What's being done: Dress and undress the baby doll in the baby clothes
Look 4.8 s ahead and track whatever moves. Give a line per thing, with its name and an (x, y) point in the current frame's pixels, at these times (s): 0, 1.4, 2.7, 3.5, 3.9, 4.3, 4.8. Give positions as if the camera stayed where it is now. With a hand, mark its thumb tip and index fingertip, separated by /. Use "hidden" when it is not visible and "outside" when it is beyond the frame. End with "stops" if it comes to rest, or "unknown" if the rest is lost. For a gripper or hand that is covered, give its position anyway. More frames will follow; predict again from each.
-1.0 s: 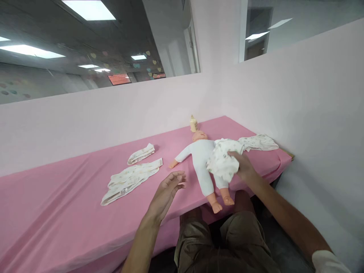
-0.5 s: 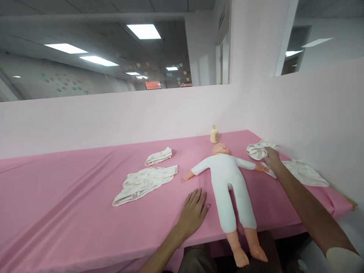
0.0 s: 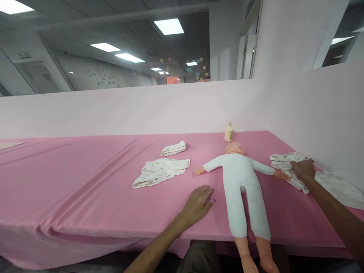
white baby shirt with green print: (288, 165) (297, 164) stops
white baby shirt with tan print: (160, 171) (207, 189) (241, 187) (222, 174) (214, 193) (202, 218) (195, 206)
left hand: (213, 199)/(213, 189) (199, 161)/(187, 171) (281, 219)/(275, 229) (254, 185)/(233, 191) (240, 194)/(238, 205) (215, 197)/(205, 177) (182, 194)/(180, 193)
right hand: (292, 160)/(309, 158) (240, 152)/(239, 161) (244, 131)/(246, 138) (227, 191)/(233, 173) (230, 184)/(228, 178) (233, 193)/(220, 193) (262, 203)/(253, 204)

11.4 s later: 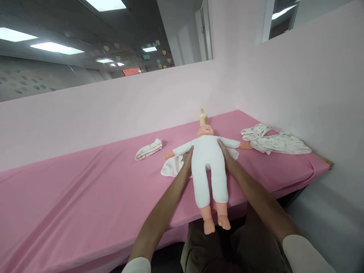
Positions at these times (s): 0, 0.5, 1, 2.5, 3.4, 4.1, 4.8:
white baby shirt with tan print: (177, 165) (177, 165) (186, 168) (174, 165) hidden (183, 158) (185, 155)

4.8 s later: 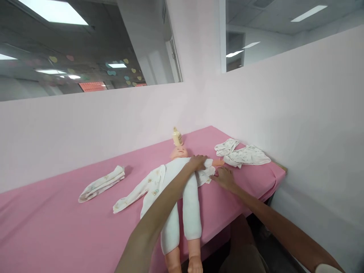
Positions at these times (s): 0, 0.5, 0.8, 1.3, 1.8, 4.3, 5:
white baby shirt with tan print: (155, 184) (161, 179) (160, 180) (157, 181) hidden (157, 185) (172, 184)
baby doll: (181, 178) (176, 180) (172, 186) (173, 185) (172, 185) (174, 194) (174, 194)
left hand: (204, 169)/(207, 161) (198, 163)/(198, 160) (196, 168)/(195, 164) (202, 169)/(205, 163) (202, 160)/(201, 160) unknown
right hand: (212, 176)/(217, 178) (220, 161)/(224, 165) (232, 150)/(234, 152) (203, 164)/(203, 161) unknown

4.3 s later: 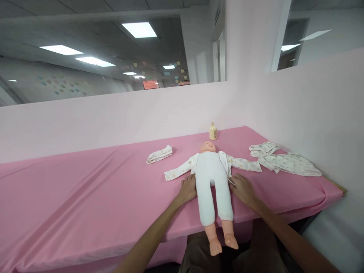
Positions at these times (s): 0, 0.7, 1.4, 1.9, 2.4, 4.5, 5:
white baby shirt with tan print: (197, 164) (213, 163) (211, 167) stops
right hand: (232, 182)/(230, 185) (215, 172)/(217, 179) (213, 155)/(212, 156) (216, 150)/(213, 152) (212, 149)/(210, 152) unknown

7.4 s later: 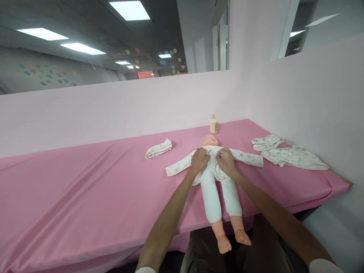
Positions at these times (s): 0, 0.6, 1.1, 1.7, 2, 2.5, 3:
right hand: (219, 156)/(215, 155) (218, 155)/(215, 157) (217, 153)/(213, 154) (215, 154)/(211, 156) (214, 156)/(210, 158) (214, 159)/(208, 159) (214, 160)/(208, 160)

